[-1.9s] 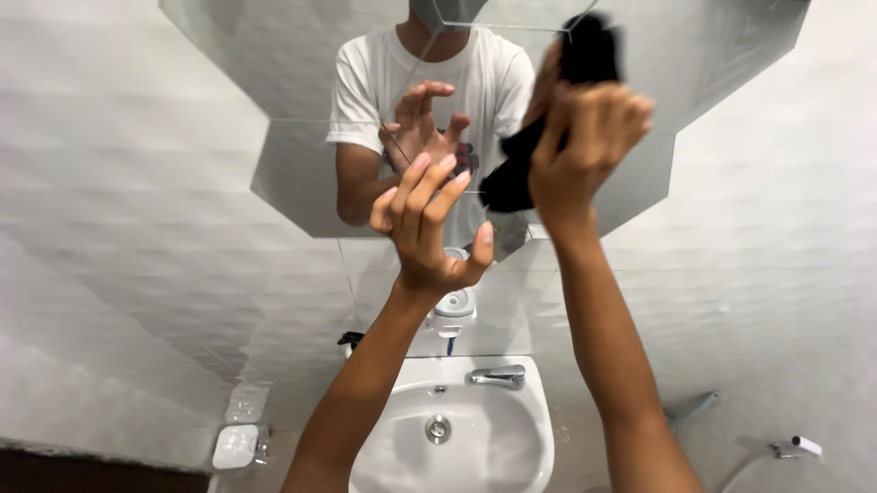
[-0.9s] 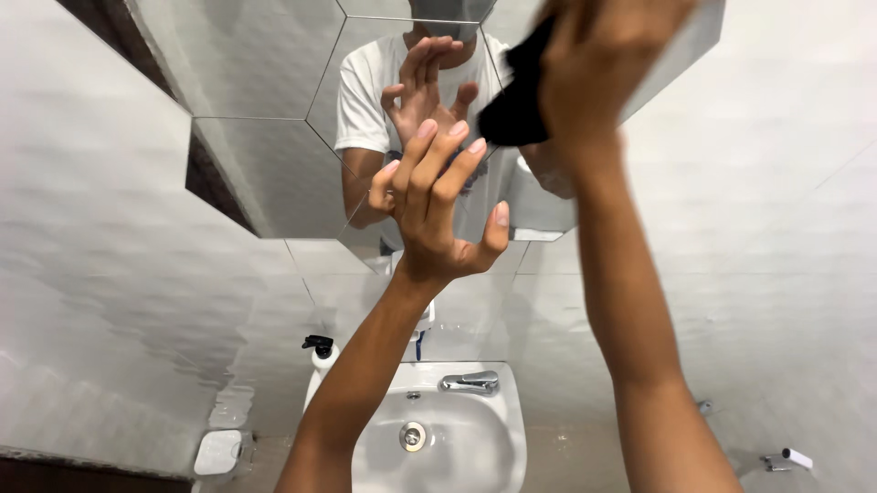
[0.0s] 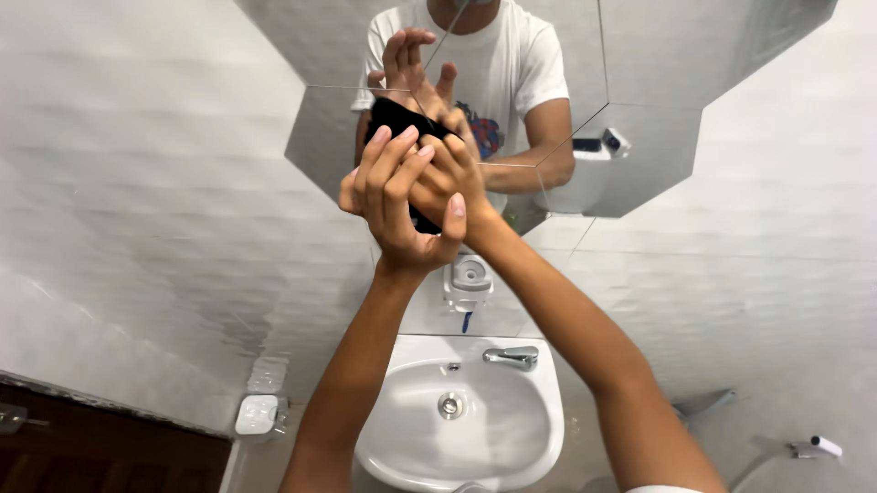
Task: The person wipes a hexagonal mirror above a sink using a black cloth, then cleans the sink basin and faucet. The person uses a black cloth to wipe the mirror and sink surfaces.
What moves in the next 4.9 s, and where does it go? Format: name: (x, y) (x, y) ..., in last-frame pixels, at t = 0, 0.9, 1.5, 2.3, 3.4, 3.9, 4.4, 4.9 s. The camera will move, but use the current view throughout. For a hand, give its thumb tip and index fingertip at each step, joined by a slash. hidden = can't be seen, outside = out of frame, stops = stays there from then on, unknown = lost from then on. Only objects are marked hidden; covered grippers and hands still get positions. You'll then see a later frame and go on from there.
black cloth: (418, 157) (450, 142) (401, 120) (396, 61) (617, 131) (572, 194) (511, 194) (521, 228)
left hand: (453, 194)/(424, 152) (301, 221)/(264, 187) (315, 202)/(281, 168) (258, 181)/(215, 143) (400, 213)/(378, 176) (494, 220)/(478, 188) (445, 244)/(420, 220) (422, 270)/(397, 250)
right hand: (389, 150)/(391, 132) (454, 103)/(457, 109) (407, 99)/(409, 91) outside (663, 93)/(650, 120) (586, 169)/(590, 180) (483, 202)/(491, 205) (516, 237)/(507, 224)

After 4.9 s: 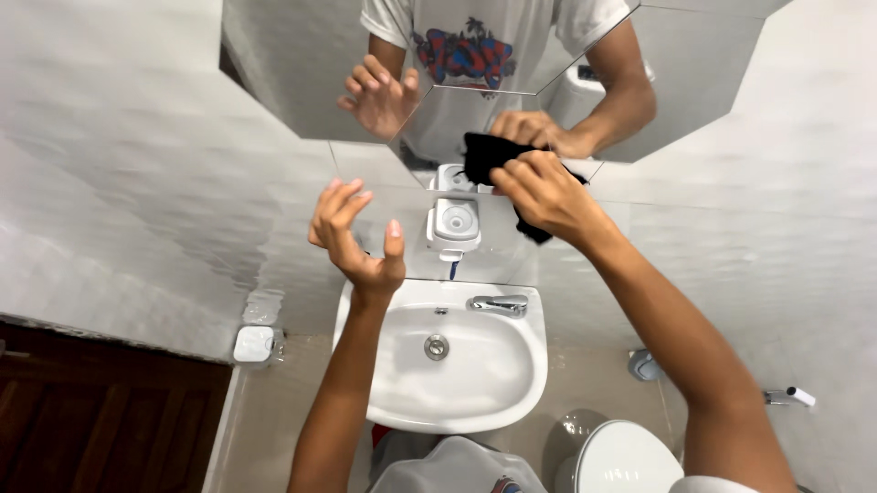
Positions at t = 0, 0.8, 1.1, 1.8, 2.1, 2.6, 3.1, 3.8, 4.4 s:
black cloth: (514, 175) (473, 251) (484, 252) (466, 255) (462, 249) (459, 281) (462, 276) (462, 285) (465, 283)
left hand: (395, 221)/(366, 196) (438, 258)/(427, 218) (440, 260)/(427, 217) (423, 265)/(423, 219) (422, 265)/(427, 221) (426, 267)/(428, 221) (431, 270)/(429, 221) (440, 267)/(431, 221) (438, 266)/(429, 220)
right hand: (508, 186)/(498, 169) (469, 231)/(449, 209) (491, 232)/(464, 208) (469, 224)/(461, 201) (475, 240)/(460, 219) (481, 251)/(482, 239) (480, 251)/(483, 237) (483, 249)/(479, 239) (488, 243)/(481, 234)

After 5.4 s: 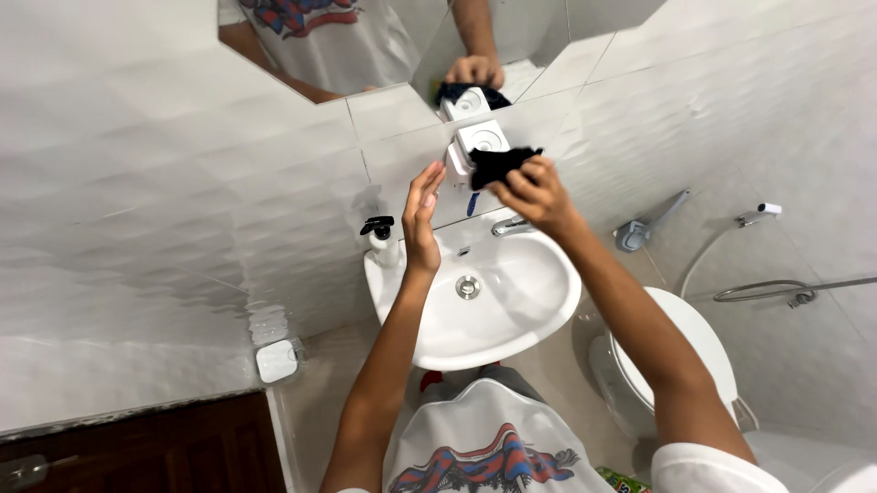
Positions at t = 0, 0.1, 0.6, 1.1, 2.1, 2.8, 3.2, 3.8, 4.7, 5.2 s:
black cloth: (499, 164) (510, 157) (472, 154) (482, 156) (483, 176) (486, 198) (490, 225) (504, 248) (511, 269) (547, 269)
left hand: (429, 197)/(435, 165) (427, 205)/(432, 173) (407, 221)/(412, 193) (407, 223)/(413, 200) (408, 235)/(414, 207) (439, 231)/(442, 202) (454, 227)/(448, 204) (509, 266)/(501, 245) (504, 265)/(499, 260) (548, 273)/(542, 261)
right hand: (490, 188)/(494, 185) (504, 179)/(513, 183) (449, 178)/(445, 163) (448, 182)/(450, 168) (466, 180)/(456, 153) (517, 156)/(511, 136) (509, 184)/(498, 176) (519, 221)/(520, 208) (529, 261)/(529, 263) (538, 296)/(548, 237)

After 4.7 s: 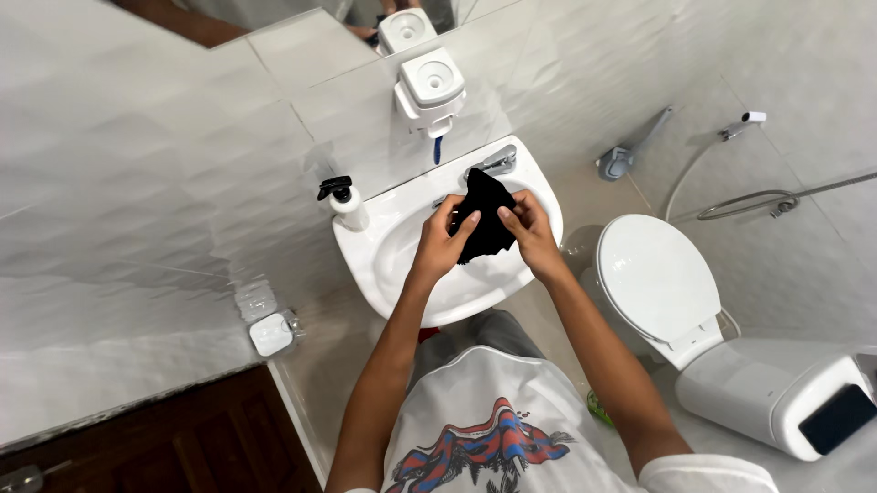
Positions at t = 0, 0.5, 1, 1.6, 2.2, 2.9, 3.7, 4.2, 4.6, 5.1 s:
black cloth: (485, 218) (521, 214) (548, 160) outside outside outside outside outside outside outside
left hand: (476, 215)/(472, 210) (523, 218)/(516, 206) (556, 151)/(531, 130) (519, 71)/(515, 58) (508, 48)/(499, 30) (492, 39)/(471, 21) (469, 74)/(457, 58) (425, 100)/(410, 90) (357, 135)/(346, 129) (326, 158)/(319, 150)
right hand: (503, 207)/(503, 209) (514, 244)/(520, 179) (542, 164)/(548, 136) outside outside outside outside outside (437, 17)/(441, 18) (429, 45)/(421, 34)

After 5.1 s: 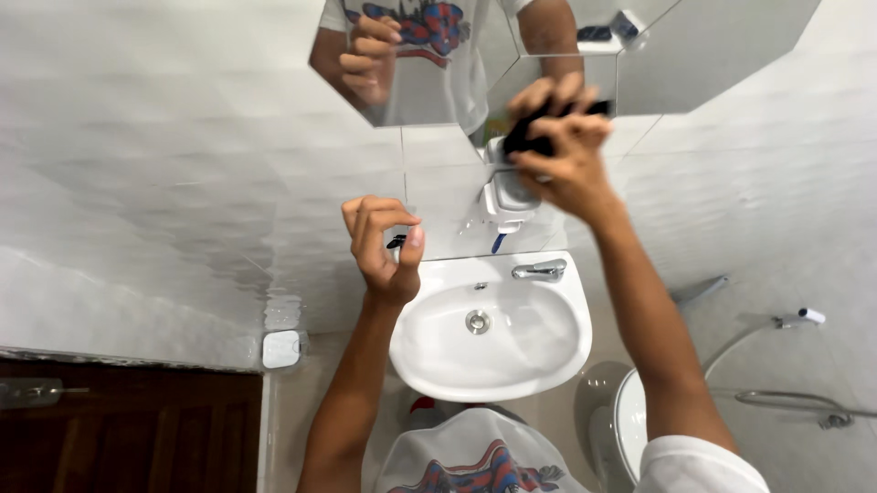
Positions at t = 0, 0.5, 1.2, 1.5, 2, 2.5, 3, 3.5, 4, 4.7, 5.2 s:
black cloth: (545, 131) (408, 90) (432, 89) outside (506, 20) (625, 31) (605, 21) (506, 19) outside outside outside
left hand: (417, 229)/(413, 222) (373, 242)/(370, 233) (341, 233)/(338, 226) (354, 241)/(350, 234) (357, 229)/(349, 218) (441, 175)/(413, 111) (507, 119)/(470, 50) (482, 111)/(427, 43) (374, 72)/outside (330, 20)/outside (380, 7)/outside
right hand: (518, 171)/(515, 163) (382, 128)/(374, 122) (403, 120)/(397, 110) (411, 13)/outside (475, 37)/(499, 13) (589, 35)/(626, 15) (559, 45)/(573, 22) (465, 56)/(466, 40) outside outside outside

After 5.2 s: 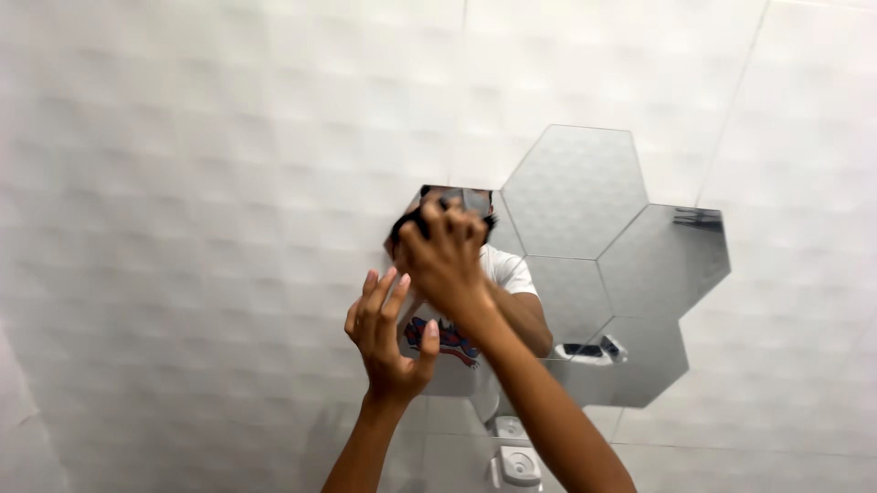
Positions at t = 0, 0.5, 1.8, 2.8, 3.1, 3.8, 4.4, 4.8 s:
black cloth: (438, 226) (568, 172) (647, 230) outside outside outside outside outside
left hand: (430, 322)/(404, 281) (512, 297)/(494, 247) (596, 366)/(587, 327) outside outside outside outside outside
right hand: (410, 244)/(415, 230) (536, 173)/(557, 160) (602, 232)/(632, 221) outside outside outside outside outside

